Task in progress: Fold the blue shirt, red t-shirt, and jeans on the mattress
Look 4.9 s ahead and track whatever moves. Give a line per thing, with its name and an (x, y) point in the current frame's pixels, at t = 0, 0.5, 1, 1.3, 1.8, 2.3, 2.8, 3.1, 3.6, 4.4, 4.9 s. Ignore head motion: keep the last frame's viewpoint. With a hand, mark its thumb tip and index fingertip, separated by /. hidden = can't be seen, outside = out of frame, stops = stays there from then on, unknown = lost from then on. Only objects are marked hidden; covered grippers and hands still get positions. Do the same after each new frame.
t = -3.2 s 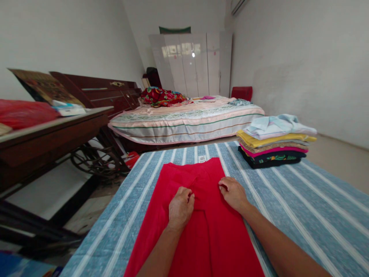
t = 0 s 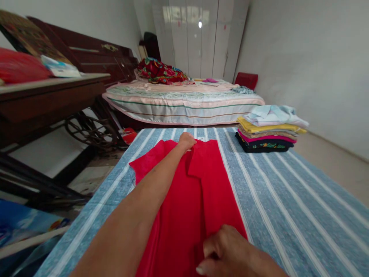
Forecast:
red t-shirt: (189, 196) (185, 192) (182, 195) (182, 198) (182, 198) (181, 190) (182, 184) (179, 188) (181, 190) (181, 191) (183, 195)
left hand: (196, 143)/(196, 143) (181, 143)/(181, 142) (177, 145)/(177, 144) (177, 147)/(177, 146) (177, 149)/(174, 148) (183, 151)/(183, 149) (207, 153)/(206, 147) (210, 156)/(206, 149) (211, 156)/(209, 149) (211, 156)/(206, 150) (199, 156)/(191, 150)
right hand: (201, 271)/(214, 276) outside (172, 276)/outside (172, 274)/outside outside unknown

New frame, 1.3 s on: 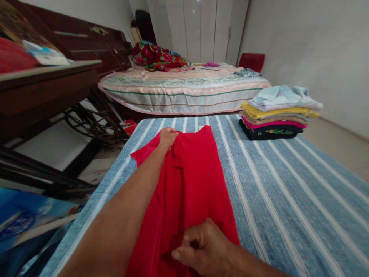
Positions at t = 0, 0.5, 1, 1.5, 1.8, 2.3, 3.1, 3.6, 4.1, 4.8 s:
red t-shirt: (184, 185) (185, 185) (183, 177) (184, 171) (182, 176) (184, 177) (184, 178) (187, 182) stops
left hand: (178, 135)/(177, 135) (178, 138)/(174, 136) (183, 139)/(184, 137) (209, 140)/(207, 134) (211, 143)/(208, 137) (213, 143)/(210, 137) (213, 144)/(207, 137) (200, 144)/(192, 138) (199, 151)/(191, 142) (200, 169)/(195, 158)

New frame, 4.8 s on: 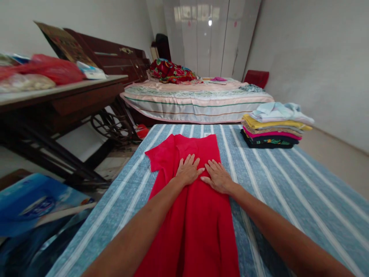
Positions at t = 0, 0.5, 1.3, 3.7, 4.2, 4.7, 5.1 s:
left hand: (203, 170)/(199, 160) (201, 199)/(199, 184) (198, 222)/(198, 201) outside/(193, 263) (180, 270)/(186, 252) (181, 268)/(187, 252) (201, 259)/(196, 242)
right hand: (201, 179)/(205, 166) (199, 212)/(204, 190) (203, 207)/(207, 191) unknown

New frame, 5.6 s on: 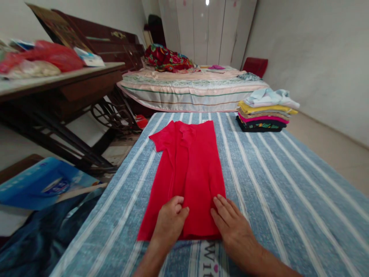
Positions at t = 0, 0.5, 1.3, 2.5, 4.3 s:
left hand: (187, 208)/(188, 202) (183, 214)/(180, 206) (215, 186)/(210, 171) (209, 164)/(202, 153) (211, 145)/(211, 141)
right hand: (223, 224)/(211, 214) (220, 237)/(208, 229) (207, 185)/(202, 177) (198, 136)/(205, 132) (207, 126)/(209, 126)

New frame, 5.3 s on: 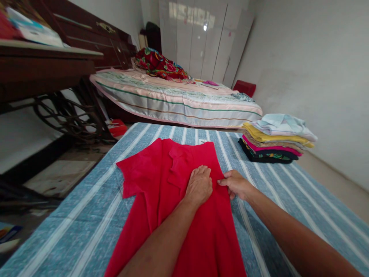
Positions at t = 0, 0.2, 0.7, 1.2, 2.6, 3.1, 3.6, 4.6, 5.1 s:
red t-shirt: (180, 204) (182, 206) (182, 206) (182, 207) (178, 196) stops
left hand: (210, 179)/(210, 170) (212, 180)/(211, 172) (218, 183)/(215, 173) (225, 189)/(220, 175) (200, 176)/(201, 165) (204, 177)/(200, 167) (204, 177)/(200, 168) (181, 154)/(181, 157) (178, 155)/(181, 156)
right hand: (217, 183)/(220, 185) (217, 187)/(221, 189) (221, 202)/(223, 206) (230, 223)/(231, 220) (203, 167)/(206, 157) (206, 151)/(208, 150) (210, 149)/(213, 150) (187, 167)/(187, 170) (188, 166)/(187, 169)

